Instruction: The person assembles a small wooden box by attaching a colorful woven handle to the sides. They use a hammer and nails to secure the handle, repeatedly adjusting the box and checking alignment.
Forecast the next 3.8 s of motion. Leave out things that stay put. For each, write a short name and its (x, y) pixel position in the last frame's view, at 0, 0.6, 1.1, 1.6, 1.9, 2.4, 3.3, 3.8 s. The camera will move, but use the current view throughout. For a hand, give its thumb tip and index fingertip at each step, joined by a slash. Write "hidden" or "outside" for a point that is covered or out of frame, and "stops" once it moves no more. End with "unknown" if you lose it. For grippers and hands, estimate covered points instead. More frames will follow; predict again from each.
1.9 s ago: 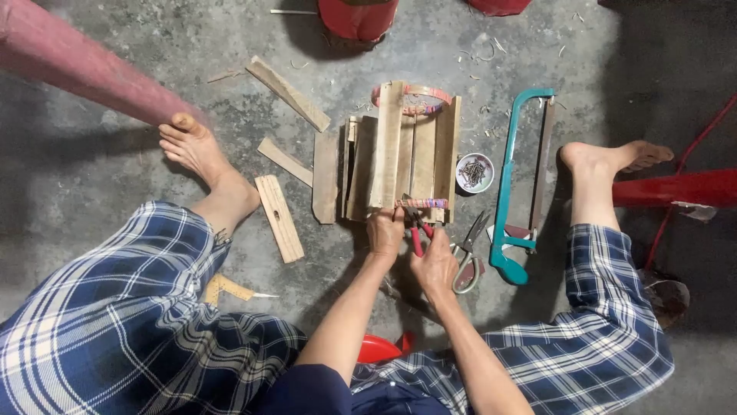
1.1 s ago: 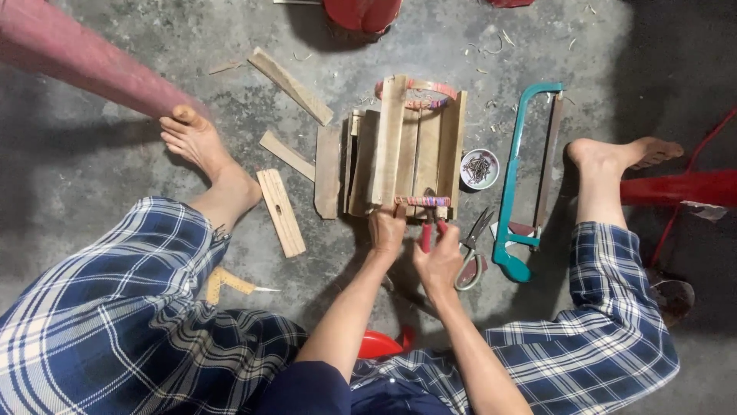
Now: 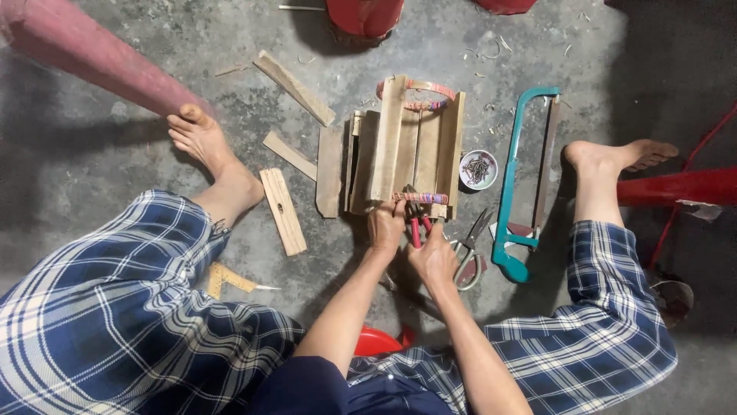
red-handled pliers: (417, 218) (434, 213) (422, 216) (427, 213) (420, 213) (420, 216) (429, 206) (420, 211)
left hand: (403, 201)/(402, 216) (405, 204)/(402, 203) (399, 211)/(403, 203) (395, 213)/(402, 205) (394, 213)/(403, 200) (401, 196)/(387, 197) (391, 195)/(390, 209) (390, 195)/(388, 209)
right hand: (411, 245)/(426, 239) (419, 232)/(439, 225) (415, 243)/(434, 237) (414, 235)/(437, 231) (408, 240)/(432, 235) (413, 241)/(433, 234) (422, 221)/(441, 221) (419, 236)/(435, 230)

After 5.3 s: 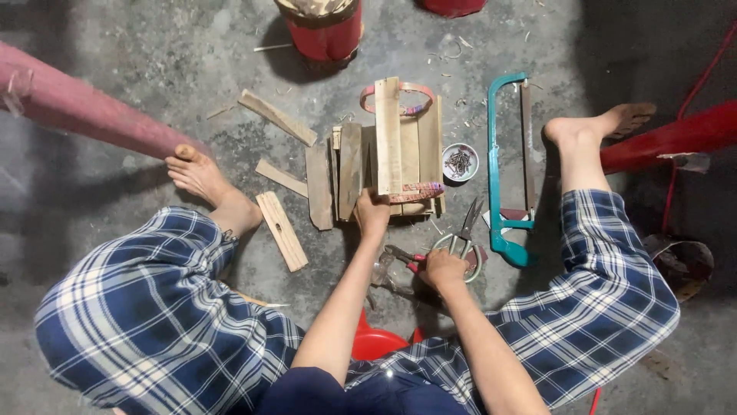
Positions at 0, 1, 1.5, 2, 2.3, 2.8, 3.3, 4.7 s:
wooden slat frame with colorful hoops: (405, 144) (405, 162) (406, 156) (402, 157) (400, 157) (402, 158) (401, 153) (394, 150)
red-handled pliers: (410, 259) (431, 271) (444, 278) (444, 278) (444, 278) (444, 278) (444, 278) (418, 256)
right hand: (431, 265)/(437, 257) (408, 215)/(406, 216) (400, 218)/(402, 213) (402, 217)/(401, 220) (401, 215)/(399, 219) (403, 209)/(399, 214) (399, 218)/(401, 204) (429, 275)/(437, 265)

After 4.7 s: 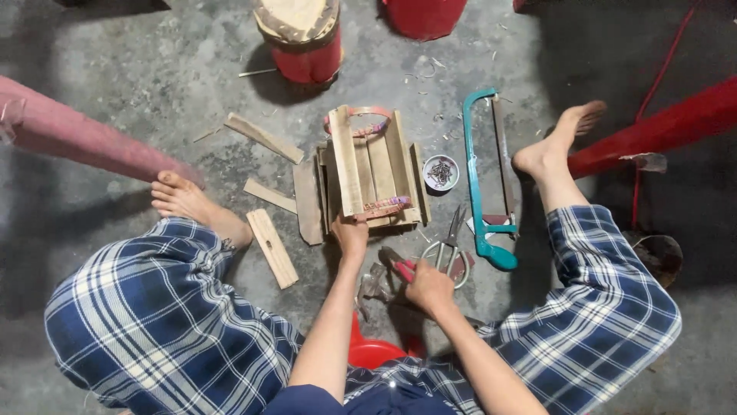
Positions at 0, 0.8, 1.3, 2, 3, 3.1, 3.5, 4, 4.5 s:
red-handled pliers: (402, 266) (383, 230) (386, 221) (382, 232) (409, 273) (405, 272) (416, 287) stops
left hand: (358, 214)/(355, 211) (356, 213)/(353, 209) (352, 217)/(352, 210) (355, 212)/(351, 209) (355, 216)/(349, 209) (356, 219)/(349, 212) (358, 215)/(357, 218) (353, 182)/(372, 193) (373, 176)/(378, 189)
right hand: (415, 285)/(422, 274) (395, 252)/(403, 238) (392, 245)/(402, 229) (392, 253)/(397, 241) (429, 293)/(429, 275) (423, 291)/(426, 272) (393, 235)/(419, 225) (431, 182)/(425, 177) (408, 169)/(426, 156)

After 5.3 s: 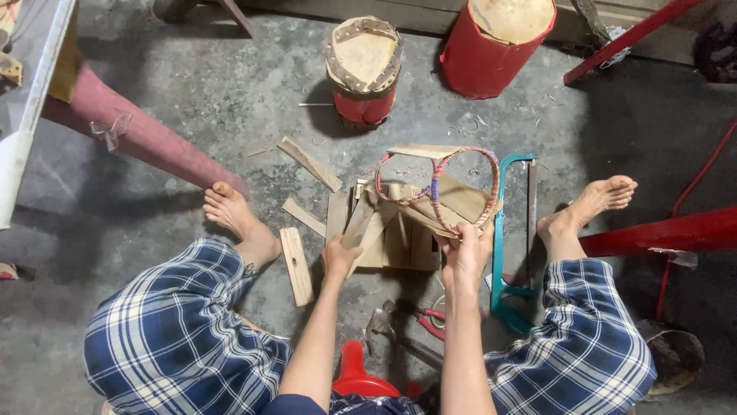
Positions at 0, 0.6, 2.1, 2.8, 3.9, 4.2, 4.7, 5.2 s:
wooden slat frame with colorful hoops: (440, 194) (444, 198) (423, 211) (422, 204) (422, 197) stops
narrow brown wooden slat: (357, 224) (328, 225) stops
wide pale wooden slat: (336, 216) (339, 221) (376, 203) (349, 221) (402, 225) (400, 226) (406, 232) (406, 230)
left hand: (362, 250)/(345, 239) (351, 247)/(328, 235) (391, 194)/(381, 176) (342, 243)/(341, 235) (383, 243)/(387, 232) (389, 242)/(393, 234) (399, 239)/(395, 229) (397, 237)/(395, 227)
right hand: (460, 224)/(485, 209) (459, 228)/(481, 212) (465, 204)/(460, 197) (449, 197)/(470, 194) (478, 207)/(487, 203) (470, 205)/(479, 201) (468, 205)/(471, 200) (447, 203)/(469, 198)

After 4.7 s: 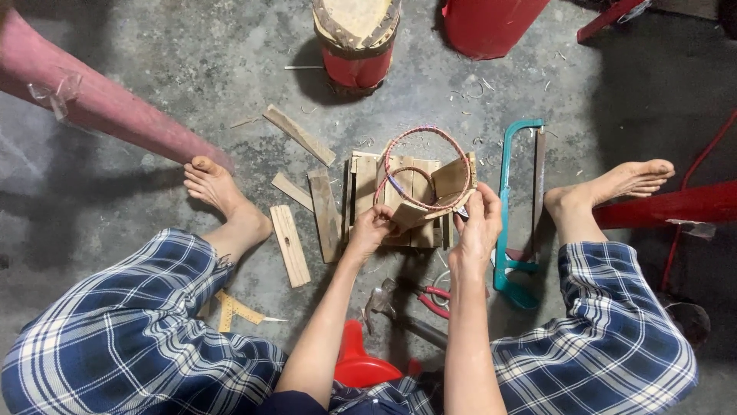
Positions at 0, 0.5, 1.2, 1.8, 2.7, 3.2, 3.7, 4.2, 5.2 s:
wooden slat frame with colorful hoops: (426, 181) (428, 178) (427, 178) (422, 180) (395, 178) (418, 178) (417, 178) (409, 178) (393, 183)
wide pale wooden slat: (407, 216) (406, 214) (405, 213) (371, 187) (357, 182) (385, 177) (386, 176) (373, 174) (356, 182)
left hand: (399, 224)/(395, 214) (397, 222)/(395, 212) (397, 219)/(393, 211) (393, 210)/(388, 202) (389, 194)/(370, 172) (392, 182)/(385, 176) (369, 176)/(374, 192) (394, 228)/(384, 216) (375, 230)/(367, 232)
right hand: (475, 190)/(479, 183) (453, 188)/(476, 181) (450, 190)/(476, 182) (451, 207)/(471, 185) (414, 231)/(440, 200) (416, 225)/(441, 206) (422, 227)/(432, 218) (420, 230)/(444, 207) (411, 247)/(431, 226)

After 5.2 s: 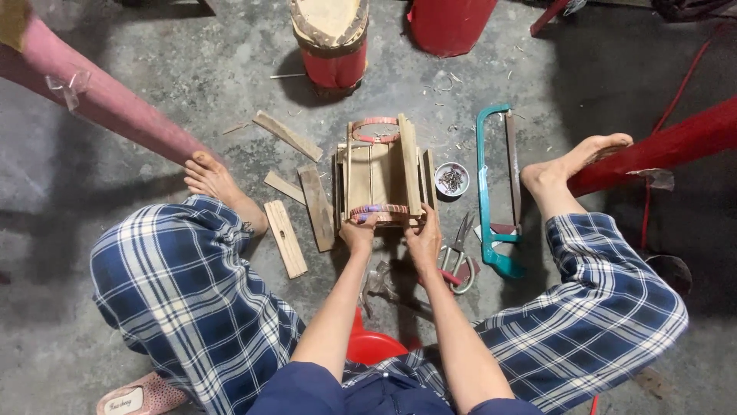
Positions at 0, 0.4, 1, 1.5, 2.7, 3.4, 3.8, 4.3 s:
right hand: (405, 226)/(421, 204) (435, 230)/(437, 216) (458, 196)/(443, 179) (456, 193)/(444, 182) (451, 196)/(437, 189) (457, 190)/(458, 181) (456, 197)/(446, 191) (452, 203)/(446, 189)

